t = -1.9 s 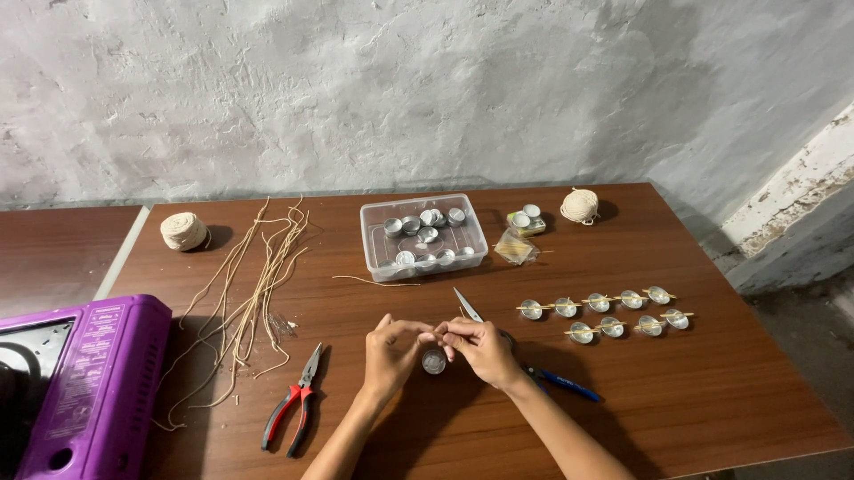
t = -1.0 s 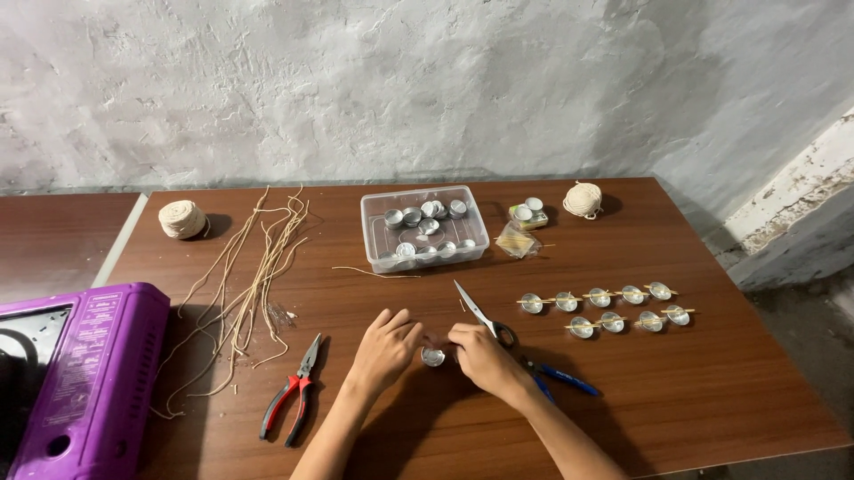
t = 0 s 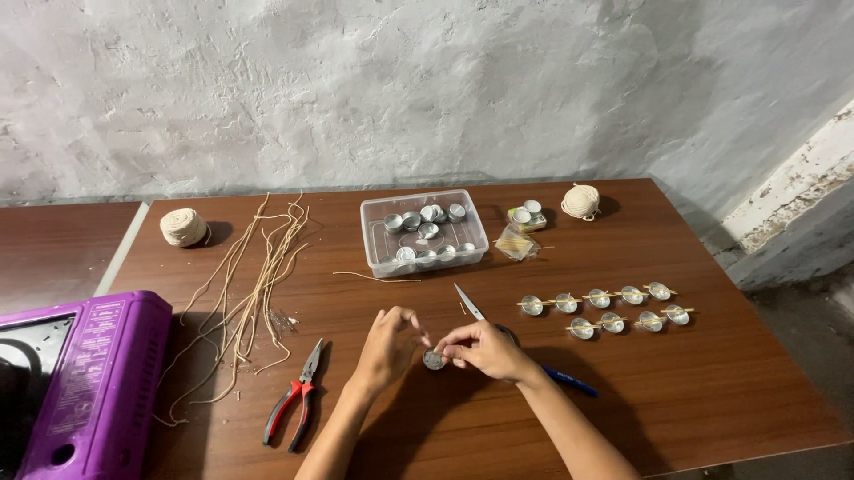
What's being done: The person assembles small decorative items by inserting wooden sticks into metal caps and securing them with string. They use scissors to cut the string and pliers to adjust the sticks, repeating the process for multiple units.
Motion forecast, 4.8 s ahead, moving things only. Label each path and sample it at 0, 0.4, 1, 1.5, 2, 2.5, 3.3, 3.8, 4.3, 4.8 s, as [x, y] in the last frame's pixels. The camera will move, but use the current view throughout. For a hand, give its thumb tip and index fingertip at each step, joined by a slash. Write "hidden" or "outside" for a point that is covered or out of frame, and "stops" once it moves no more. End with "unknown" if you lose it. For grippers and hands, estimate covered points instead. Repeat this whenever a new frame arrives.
pair of small wooden sticks: [434, 348] [435, 332] [435, 326] [439, 353] [436, 333] [439, 322] [435, 327] [438, 344] [432, 336] [435, 337]
left hand: [426, 342]/[416, 327] [421, 331]/[418, 333] [432, 326]/[407, 333] [441, 354]/[427, 336] [421, 333]/[417, 342] [434, 328]/[417, 337] [430, 333]/[434, 329] [433, 339]/[431, 340] [427, 335]/[424, 336] [431, 332]/[431, 332]
right hand: [442, 350]/[437, 353] [450, 330]/[438, 333] [444, 330]/[435, 328] [446, 356]/[445, 361] [449, 332]/[439, 335] [446, 318]/[439, 317] [438, 329]/[434, 330] [438, 337]/[440, 351] [436, 337]/[429, 342] [435, 335]/[436, 354]

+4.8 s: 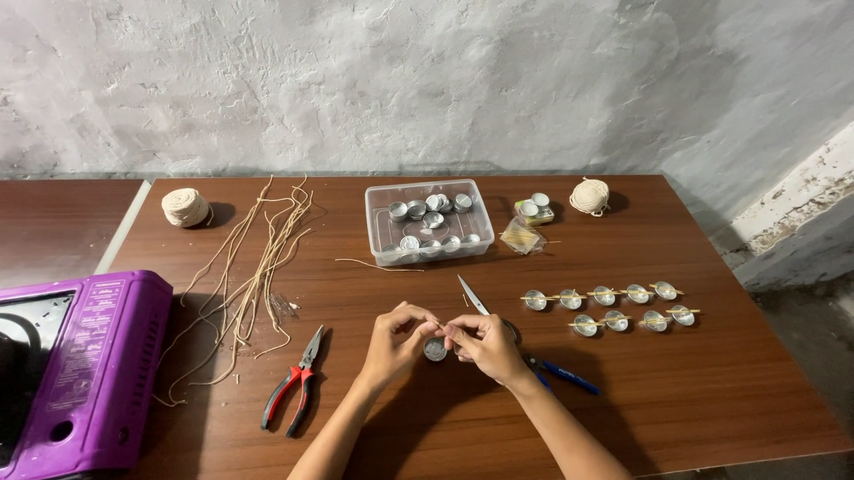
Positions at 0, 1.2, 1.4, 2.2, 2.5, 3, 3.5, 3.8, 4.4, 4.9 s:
right hand: [442, 326]/[442, 345] [437, 331]/[436, 327] [439, 328]/[436, 329] [439, 328]/[439, 327] [440, 328]/[442, 324] [441, 322]/[439, 318] [441, 328]/[442, 327] stops

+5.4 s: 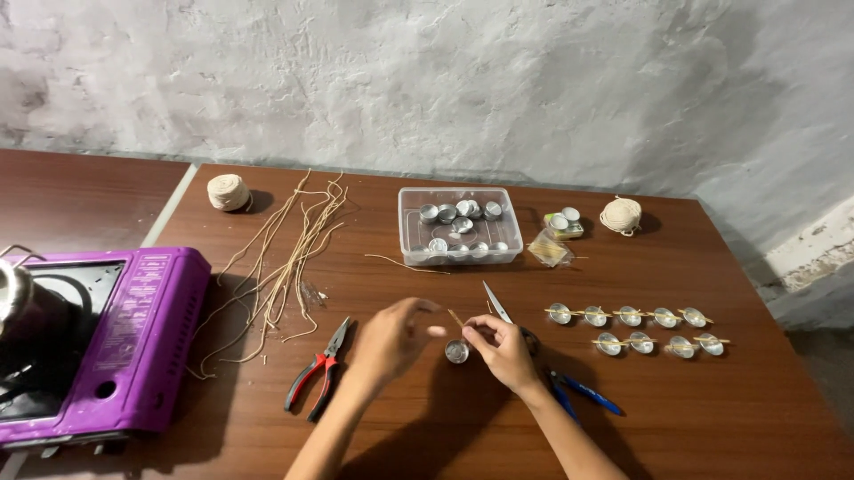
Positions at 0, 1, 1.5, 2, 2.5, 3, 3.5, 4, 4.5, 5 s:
red and black needle-nose pliers: [324, 363] [440, 318] [471, 313] [523, 300] [517, 341] [505, 347] stops
pair of small wooden sticks: [459, 321] [450, 322] [474, 328] [494, 320] [477, 308] [479, 314] stops
left hand: [431, 334]/[436, 309] [451, 331]/[450, 323] [481, 337]/[477, 340] [502, 334]/[499, 333] [475, 309]/[477, 328] [477, 317]/[481, 322] stops
right hand: [466, 329]/[463, 326] [455, 336]/[451, 340] [478, 316]/[478, 317] [518, 309]/[510, 323] [512, 350]/[517, 366] [501, 358]/[510, 370] stops

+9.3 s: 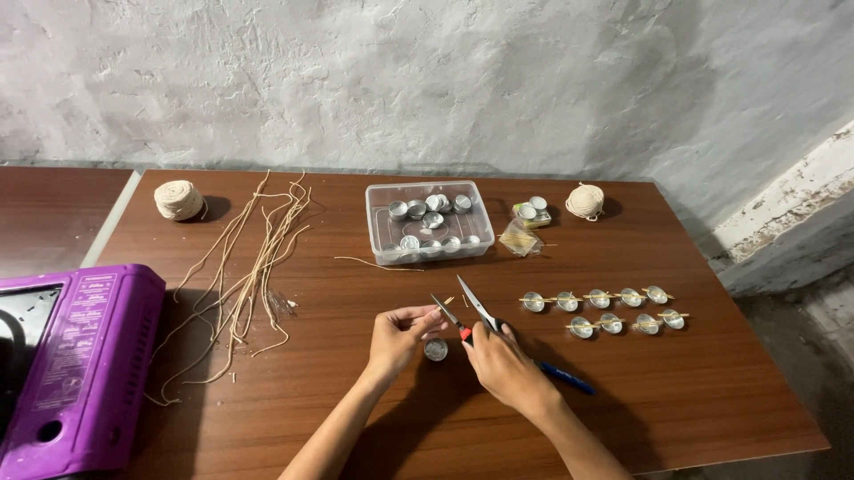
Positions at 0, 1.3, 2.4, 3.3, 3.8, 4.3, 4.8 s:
red and black needle-nose pliers: [467, 335] [464, 336] [461, 335] [498, 332] [405, 361] [290, 370] [300, 376]
pair of small wooden sticks: [443, 305] [440, 302] [439, 303] [394, 355] [382, 359] [382, 353] [397, 347]
left hand: [438, 314]/[441, 309] [437, 312]/[434, 304] [437, 312]/[434, 304] [399, 351]/[387, 355] [400, 384]/[400, 392] [275, 393]/[273, 391] [286, 391]/[277, 382]
right hand: [468, 342]/[475, 355] [458, 349]/[474, 360] [458, 346]/[471, 358] [499, 338]/[499, 354] [411, 357]/[422, 381] [396, 348]/[400, 345] [411, 355]/[412, 354]

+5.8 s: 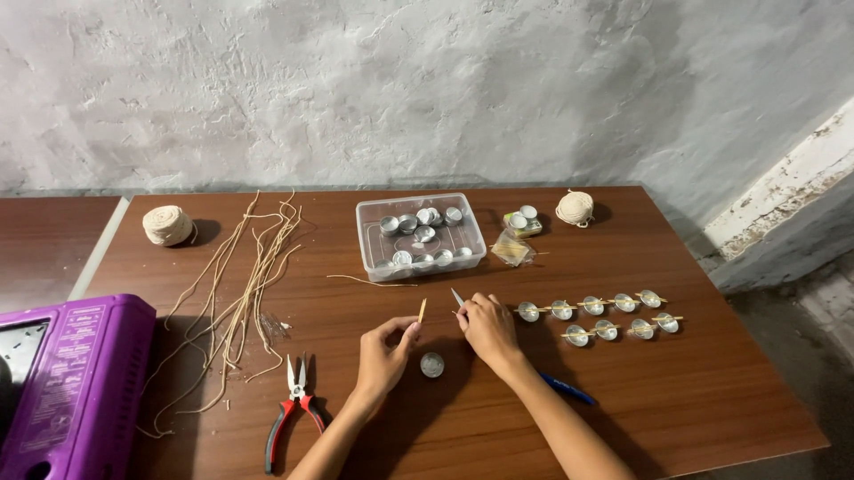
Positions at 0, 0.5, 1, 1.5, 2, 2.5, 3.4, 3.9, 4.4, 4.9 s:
pair of small wooden sticks: [420, 315] [434, 331] [437, 336] [439, 337] [440, 341] [437, 339] [435, 332] [434, 331] [431, 345] [432, 351]
short piece of wick string: [455, 313] [445, 321] [441, 328] [442, 330] [443, 334] [438, 335] [432, 335] [430, 338] [432, 347] [432, 354]
left hand: [418, 325]/[421, 321] [429, 341]/[435, 338] [434, 345]/[438, 343] [434, 347]/[439, 348] [437, 349]/[440, 354] [434, 346]/[439, 349] [429, 343]/[434, 345] [429, 341]/[432, 346] [430, 349]/[430, 350] [426, 351]/[426, 351]
right hand: [460, 317]/[464, 316] [449, 321]/[445, 316] [447, 323]/[443, 322] [446, 325]/[444, 325] [448, 329]/[444, 330] [438, 340]/[436, 333] [435, 340]/[433, 333] [432, 344]/[430, 337] [436, 351]/[431, 342] [434, 348]/[433, 350]

